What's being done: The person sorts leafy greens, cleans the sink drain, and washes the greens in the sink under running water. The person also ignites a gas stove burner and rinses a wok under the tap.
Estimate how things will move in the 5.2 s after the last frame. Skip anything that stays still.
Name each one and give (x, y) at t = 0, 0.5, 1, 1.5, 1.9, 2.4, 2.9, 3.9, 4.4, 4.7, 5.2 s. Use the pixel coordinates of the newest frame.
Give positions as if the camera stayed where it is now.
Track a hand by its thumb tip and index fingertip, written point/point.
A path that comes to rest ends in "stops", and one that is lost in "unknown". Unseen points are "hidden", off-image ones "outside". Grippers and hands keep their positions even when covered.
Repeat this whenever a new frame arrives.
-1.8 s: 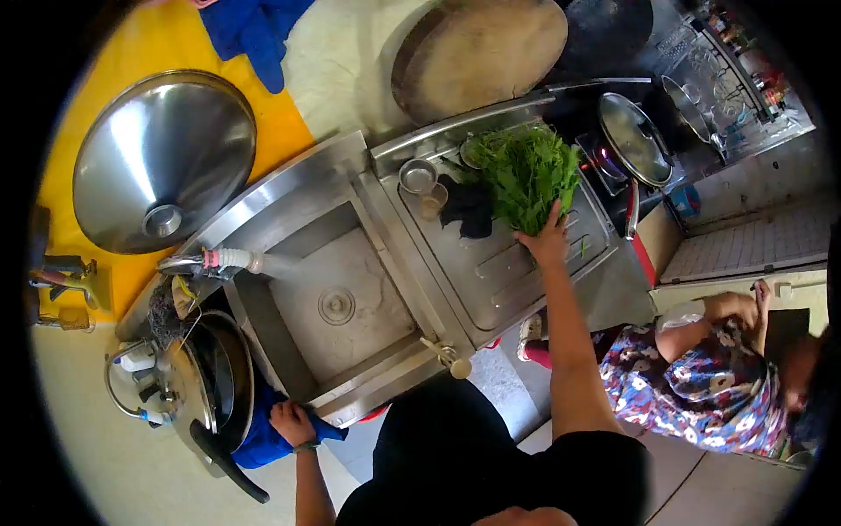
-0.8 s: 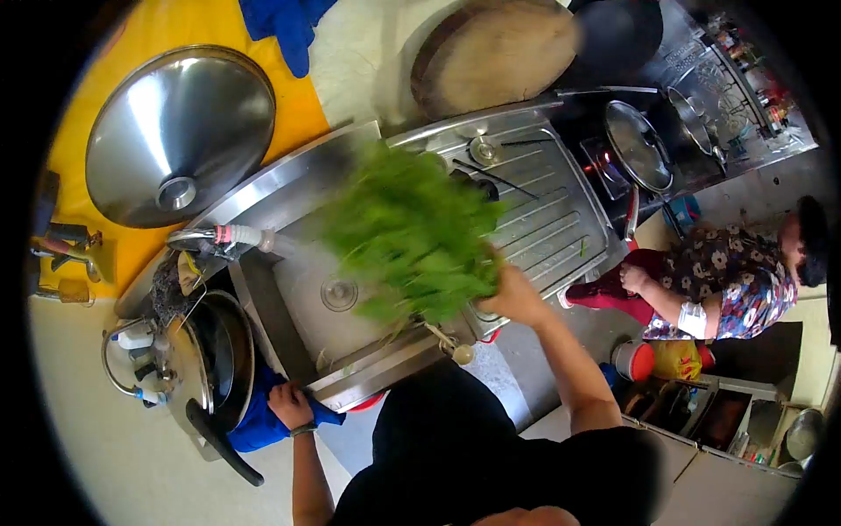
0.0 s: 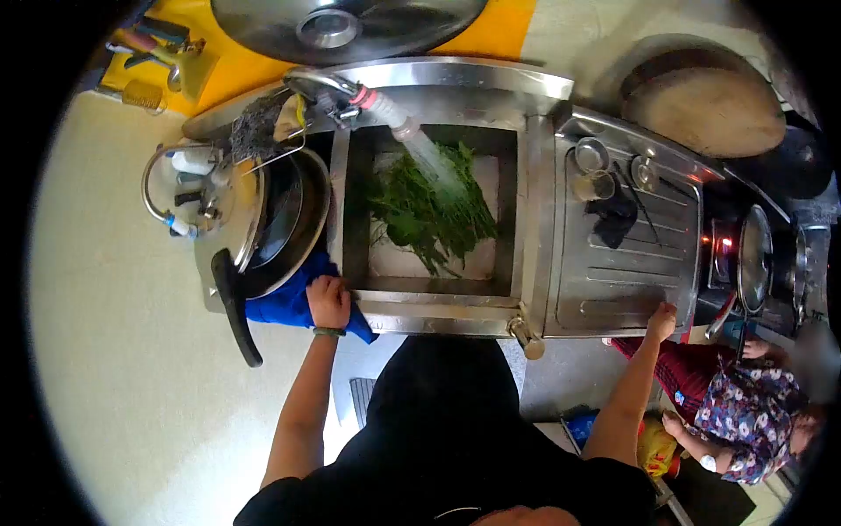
left hand: (343, 290)/(343, 283) (343, 281)/(342, 275) (409, 190)/(392, 212) (390, 208)/(376, 217) (422, 207)/(407, 204) (423, 190)/(405, 205) (397, 204)/(397, 223) (430, 218)/(424, 212) (415, 182)/(393, 177) (396, 177)/(384, 180) (395, 177)/(385, 183)
right hand: (662, 301)/(667, 304) (475, 198)/(477, 186) (426, 196)/(446, 194) (460, 188)/(484, 178) (435, 207)/(438, 196) (433, 209)/(439, 201) (465, 201)/(479, 193) (431, 194)/(438, 185) (437, 179)/(445, 163) (467, 166)/(482, 154) (438, 176)/(453, 166)

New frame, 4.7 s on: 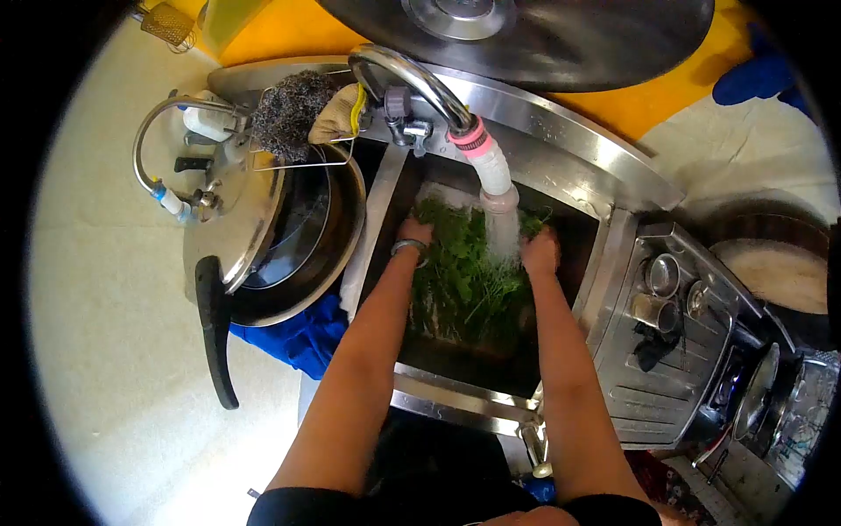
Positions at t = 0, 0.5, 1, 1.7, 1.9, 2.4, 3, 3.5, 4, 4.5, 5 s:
left hand: (442, 220)/(426, 215) (444, 223)/(427, 222) (442, 231)/(413, 217) (426, 261)/(407, 254) (462, 276)/(463, 253) (458, 293)/(456, 278) (510, 278)/(503, 262) (472, 259)/(462, 250) (498, 271)/(457, 255) (469, 256)/(453, 258) (470, 263)/(446, 258)
right hand: (525, 232)/(545, 223) (491, 235)/(509, 226) (503, 242)/(516, 223) (521, 248)/(544, 238) (522, 255)/(540, 242) (504, 278)/(505, 260) (537, 304)/(535, 292) (501, 268)/(515, 258) (512, 252)/(527, 256) (527, 240)/(548, 234) (521, 253)/(537, 242)

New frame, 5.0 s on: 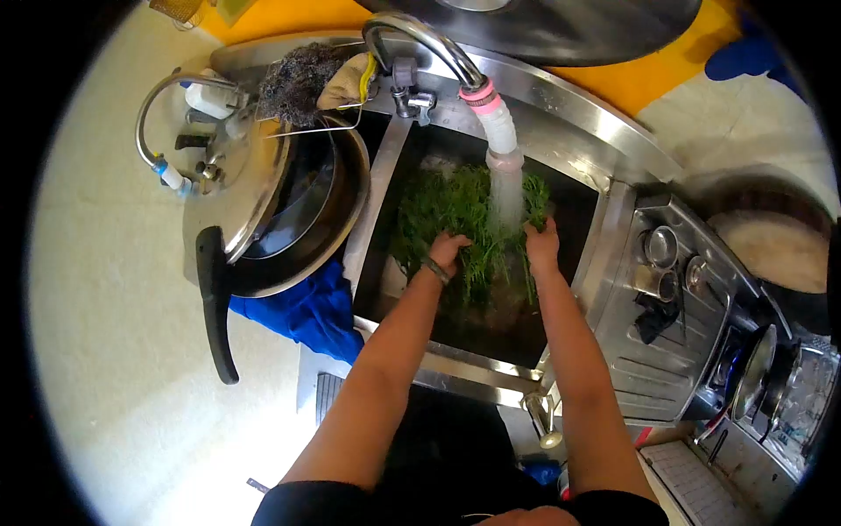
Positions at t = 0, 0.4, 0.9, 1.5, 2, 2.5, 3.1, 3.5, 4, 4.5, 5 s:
bunch of leafy greens: (470, 229) (476, 234) (467, 240) (472, 246) (483, 236) (478, 240) (476, 239) (477, 237) (473, 239) (484, 243) (485, 237)
left hand: (471, 234)/(447, 231) (470, 234)/(444, 229) (418, 228)/(395, 226) (439, 225)/(419, 229) (447, 231)/(425, 236) (437, 231)/(420, 227) (434, 228)/(421, 228) (447, 222)/(416, 199) (472, 238)/(472, 209) (470, 263)/(484, 240) (481, 254)/(485, 229)
right hand: (522, 224)/(538, 215) (524, 229)/(548, 225) (514, 230)/(546, 219) (500, 236)/(519, 215) (467, 245)/(463, 235) (496, 241)/(494, 236) (496, 248)/(491, 234) (497, 244)/(500, 220) (498, 224)/(506, 202) (555, 247)/(560, 245) (551, 243)/(558, 235)

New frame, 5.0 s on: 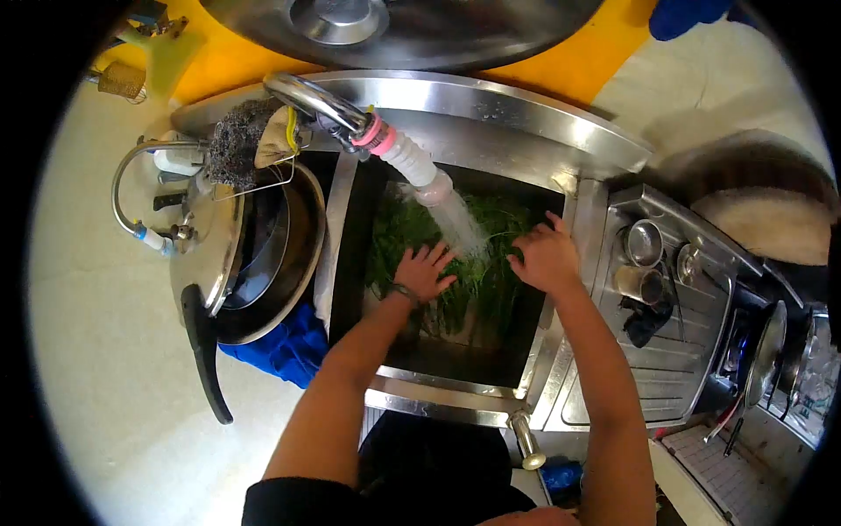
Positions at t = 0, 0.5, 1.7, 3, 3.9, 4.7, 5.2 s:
bunch of leafy greens: (455, 258) (450, 261) (439, 261) (455, 258) (461, 287) (516, 336) (516, 336)
left hand: (452, 276)/(454, 250) (455, 276)/(444, 243) (499, 280)/(512, 257) (468, 271)/(480, 244) (455, 258)/(462, 260) (469, 466)/(458, 461) (616, 445)/(606, 442)
right hand: (517, 258)/(524, 248) (517, 258)/(526, 250) (515, 260)/(522, 251) (515, 267)/(528, 260) (546, 492)/(547, 490) (642, 503)/(640, 500) (746, 455)/(749, 451)

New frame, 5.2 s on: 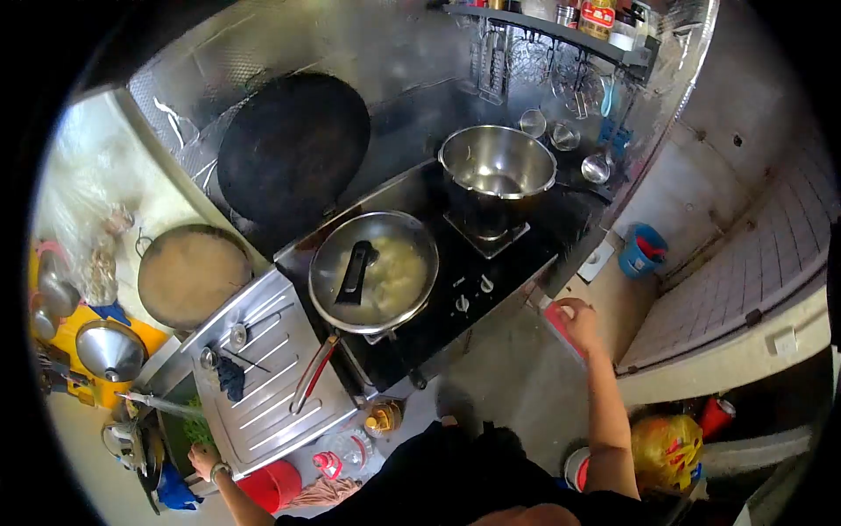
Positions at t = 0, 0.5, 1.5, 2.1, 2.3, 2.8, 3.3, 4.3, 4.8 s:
steel pressure cooker pot with black handles: (497, 174) (497, 174) (492, 173) (493, 172) (493, 171) (495, 171) (495, 171) (501, 171) (511, 154)
left hand: (201, 444)/(194, 443) (254, 434)/(241, 431) (505, 295)/(500, 285) (512, 320)/(502, 312) (509, 345)/(500, 339) (491, 410)/(482, 408) (492, 416)/(483, 416) (439, 133)/(431, 137) (427, 106)/(419, 116)
right hand: (559, 314)/(561, 305) (585, 193)/(581, 168) (572, 208)/(568, 192) (572, 206)/(569, 190) (572, 206)/(570, 191) (572, 207)/(569, 192) (572, 206)/(569, 197) (581, 217)/(576, 203) (606, 212)/(596, 190)

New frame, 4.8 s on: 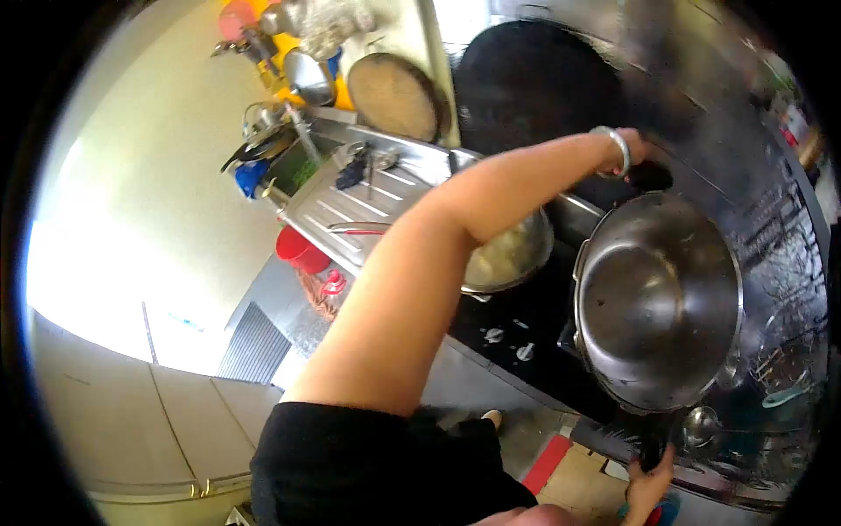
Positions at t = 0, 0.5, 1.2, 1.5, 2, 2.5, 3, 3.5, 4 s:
steel pressure cooker pot with black handles: (658, 302) (306, 291) (181, 282) (204, 255) (260, 227) (269, 242) (275, 236) (280, 231) (280, 231)

